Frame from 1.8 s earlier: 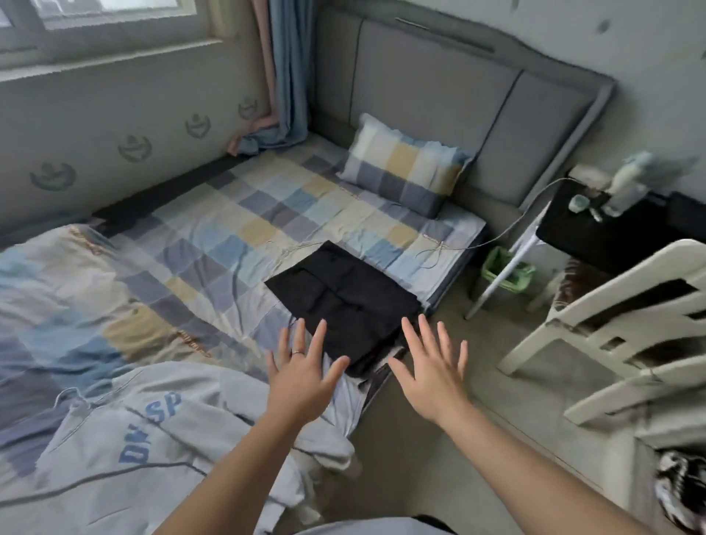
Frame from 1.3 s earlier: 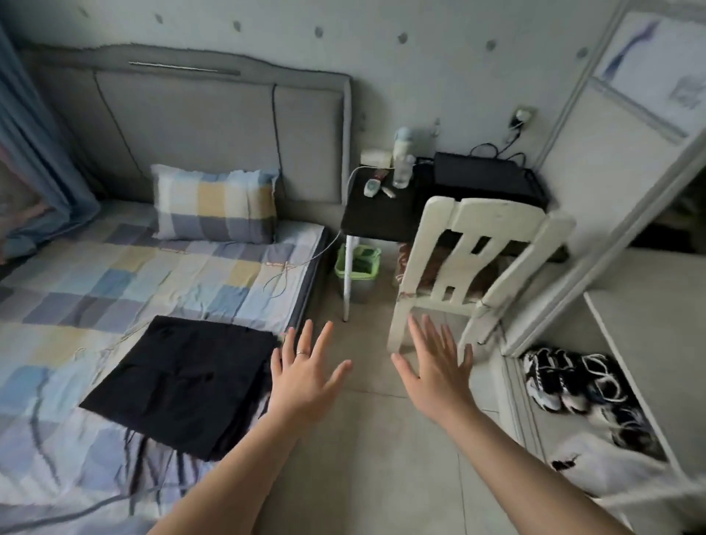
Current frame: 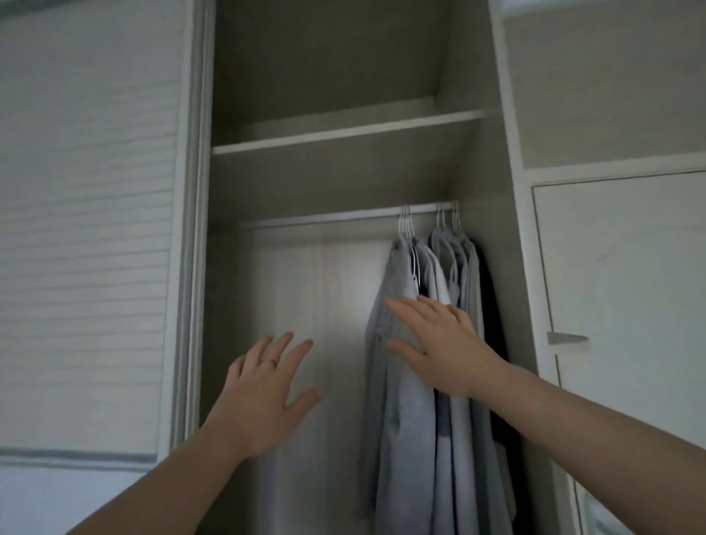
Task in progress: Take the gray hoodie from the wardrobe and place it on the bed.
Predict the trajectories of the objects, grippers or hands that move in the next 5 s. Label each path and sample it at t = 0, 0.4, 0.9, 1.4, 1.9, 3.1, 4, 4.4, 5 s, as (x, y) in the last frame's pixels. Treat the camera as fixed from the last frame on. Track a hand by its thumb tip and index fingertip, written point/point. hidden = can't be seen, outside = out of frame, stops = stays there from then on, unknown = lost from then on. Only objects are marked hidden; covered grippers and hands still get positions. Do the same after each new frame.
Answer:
gray zip-up jacket on a hanger: (402, 414) (402, 414) (402, 414) (370, 318) (374, 325) (368, 327) hidden hidden hidden
left hand: (319, 385)/(308, 331) (352, 314)/(341, 288) (379, 288)/(371, 273) (381, 271)/(390, 260) (379, 283)/(388, 270) (366, 253)/(353, 235) outside unknown
right hand: (386, 339)/(388, 294) (396, 260)/(398, 241) (394, 252)/(398, 246) (382, 240)/(392, 243) (378, 246)/(393, 241) (395, 208)/(409, 202) unknown

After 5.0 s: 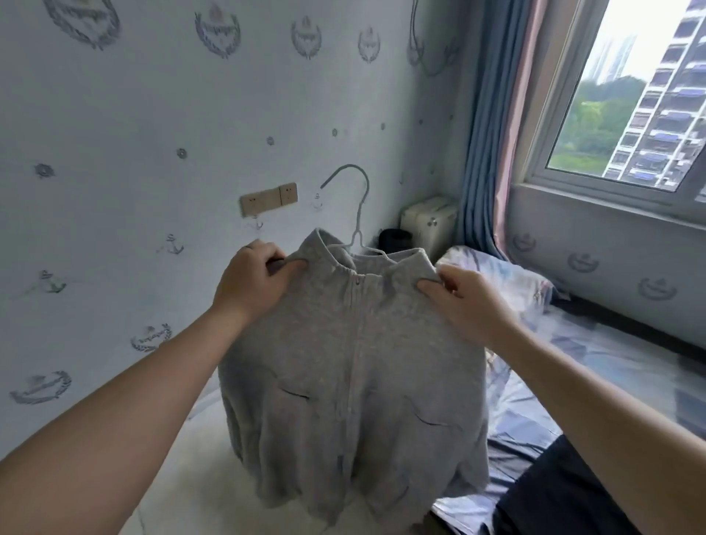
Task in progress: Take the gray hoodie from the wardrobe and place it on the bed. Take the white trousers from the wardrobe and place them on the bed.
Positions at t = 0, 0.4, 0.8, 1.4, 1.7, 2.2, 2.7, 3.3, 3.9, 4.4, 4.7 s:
gray zip-up jacket on a hanger: (355, 381) (353, 329) (393, 303) (393, 332) (395, 343) (402, 343) (402, 343) (402, 343) hidden hidden hidden
left hand: (304, 260)/(285, 271) (333, 238)/(317, 244) (379, 233)/(370, 236) (399, 269)/(394, 271) (407, 281)/(405, 282) (408, 293)/(405, 289) (419, 288)/(422, 282) (465, 341)/(481, 334) outside unknown
right hand: (420, 282)/(442, 299) (413, 273)/(427, 280) (441, 257)/(450, 260) (447, 292)/(447, 295) (451, 301)/(450, 304) (433, 300)/(446, 302) (439, 293)/(458, 293) (477, 366)/(511, 374) outside unknown

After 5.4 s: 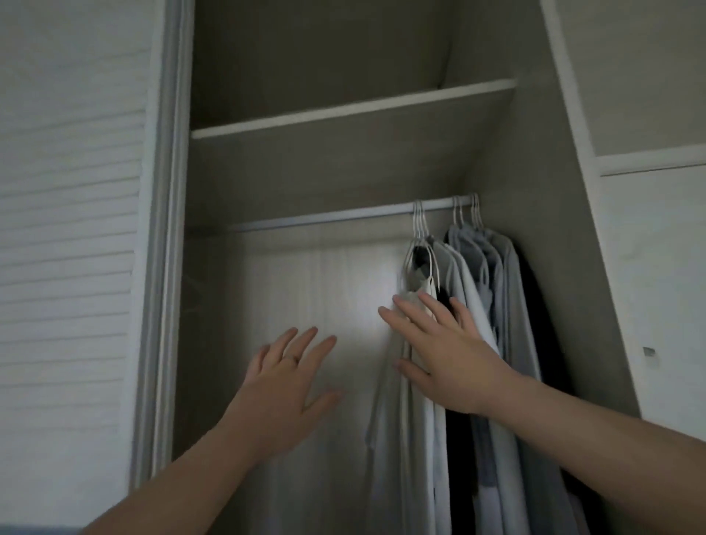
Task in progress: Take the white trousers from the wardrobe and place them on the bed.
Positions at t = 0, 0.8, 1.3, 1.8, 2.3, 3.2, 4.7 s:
white trousers on a hanger: (419, 425) (419, 425) (416, 351) (414, 345) (398, 331) outside hidden
left hand: (340, 384)/(332, 329) (406, 301)/(404, 276) (405, 299)/(411, 285) (395, 296)/(403, 285) (383, 291)/(384, 270) (536, 168)/(550, 176) unknown
right hand: (396, 358)/(384, 303) (401, 259)/(409, 252) (390, 237)/(397, 245) (399, 229)/(391, 244) (383, 225)/(378, 231) outside unknown

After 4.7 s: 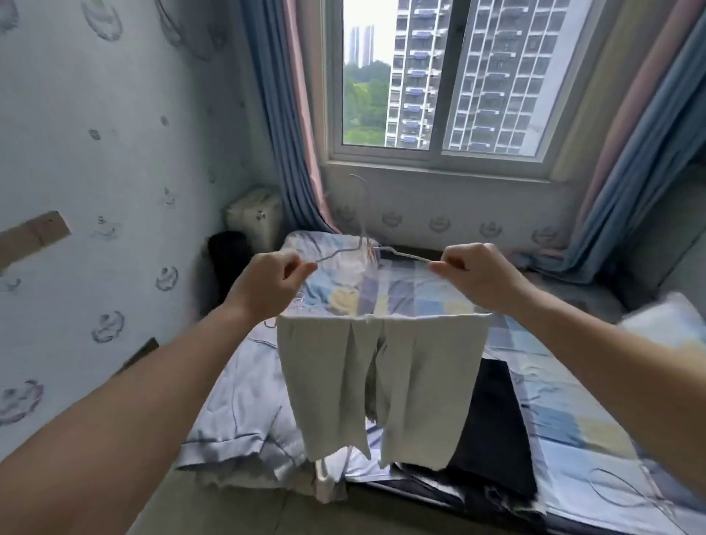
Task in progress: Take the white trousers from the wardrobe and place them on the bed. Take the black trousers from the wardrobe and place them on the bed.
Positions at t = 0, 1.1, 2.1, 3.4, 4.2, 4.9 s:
white trousers on a hanger: (377, 386) (483, 410) (465, 418) (465, 418) hidden hidden
left hand: (312, 265)/(293, 283) (466, 301)/(457, 309) (464, 326)/(454, 315) (441, 325)/(411, 312) outside unknown
right hand: (431, 265)/(457, 280) (537, 319)/(550, 326) (495, 334)/(501, 327) (454, 318)/(442, 301) outside unknown

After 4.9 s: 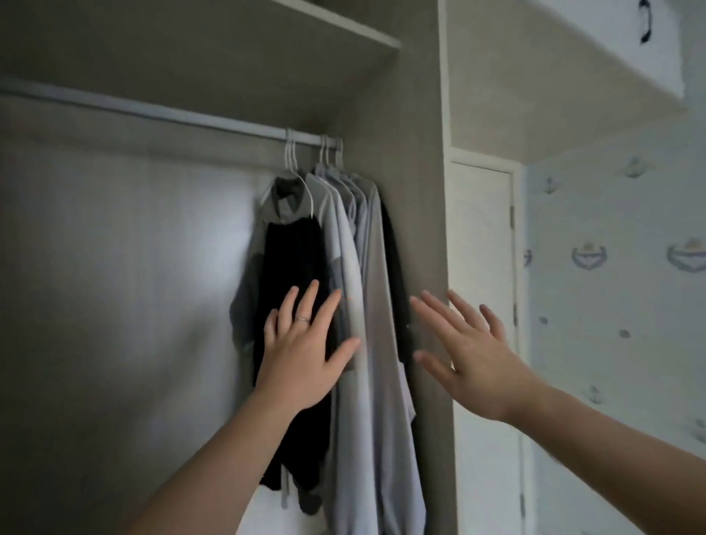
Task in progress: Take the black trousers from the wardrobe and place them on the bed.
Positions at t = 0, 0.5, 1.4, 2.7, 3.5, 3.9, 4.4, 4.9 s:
black trousers on a hanger: (296, 331) (296, 331) (295, 285) (417, 309) outside hidden hidden hidden
left hand: (353, 337)/(336, 288) (283, 246)/(268, 216) (280, 232)/(285, 220) (349, 215)/(343, 231) outside unknown
right hand: (422, 350)/(414, 295) (313, 221)/(307, 186) (276, 161)/(274, 183) (373, 143)/(373, 154) unknown

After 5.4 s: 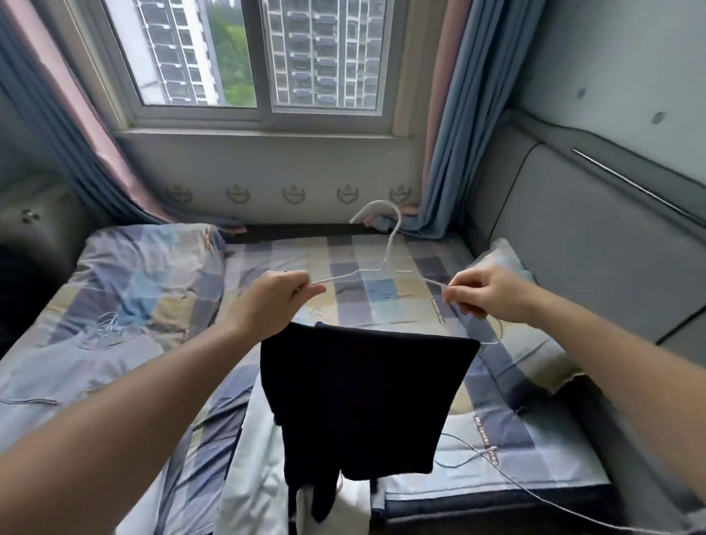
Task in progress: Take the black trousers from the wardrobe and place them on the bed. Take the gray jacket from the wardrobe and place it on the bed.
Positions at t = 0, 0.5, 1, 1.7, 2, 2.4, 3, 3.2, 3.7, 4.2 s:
black trousers on a hanger: (364, 403) (332, 406) (295, 427) (302, 409) (311, 409) (311, 409) (311, 409) (311, 409) (311, 409) hidden
left hand: (323, 284)/(293, 301) (292, 310)/(248, 335) (263, 305)/(233, 320) (279, 317)/(271, 309) (278, 335)/(267, 318) (267, 332)/(247, 314) (231, 406)/(187, 396) (185, 483)/(123, 488) unknown
right hand: (445, 291)/(448, 305) (392, 318)/(404, 334) (346, 309)/(353, 322) (336, 313)/(341, 305) (319, 334)/(334, 328) (311, 322)/(320, 302) (259, 382)/(252, 353) (212, 441)/(197, 407) outside unknown

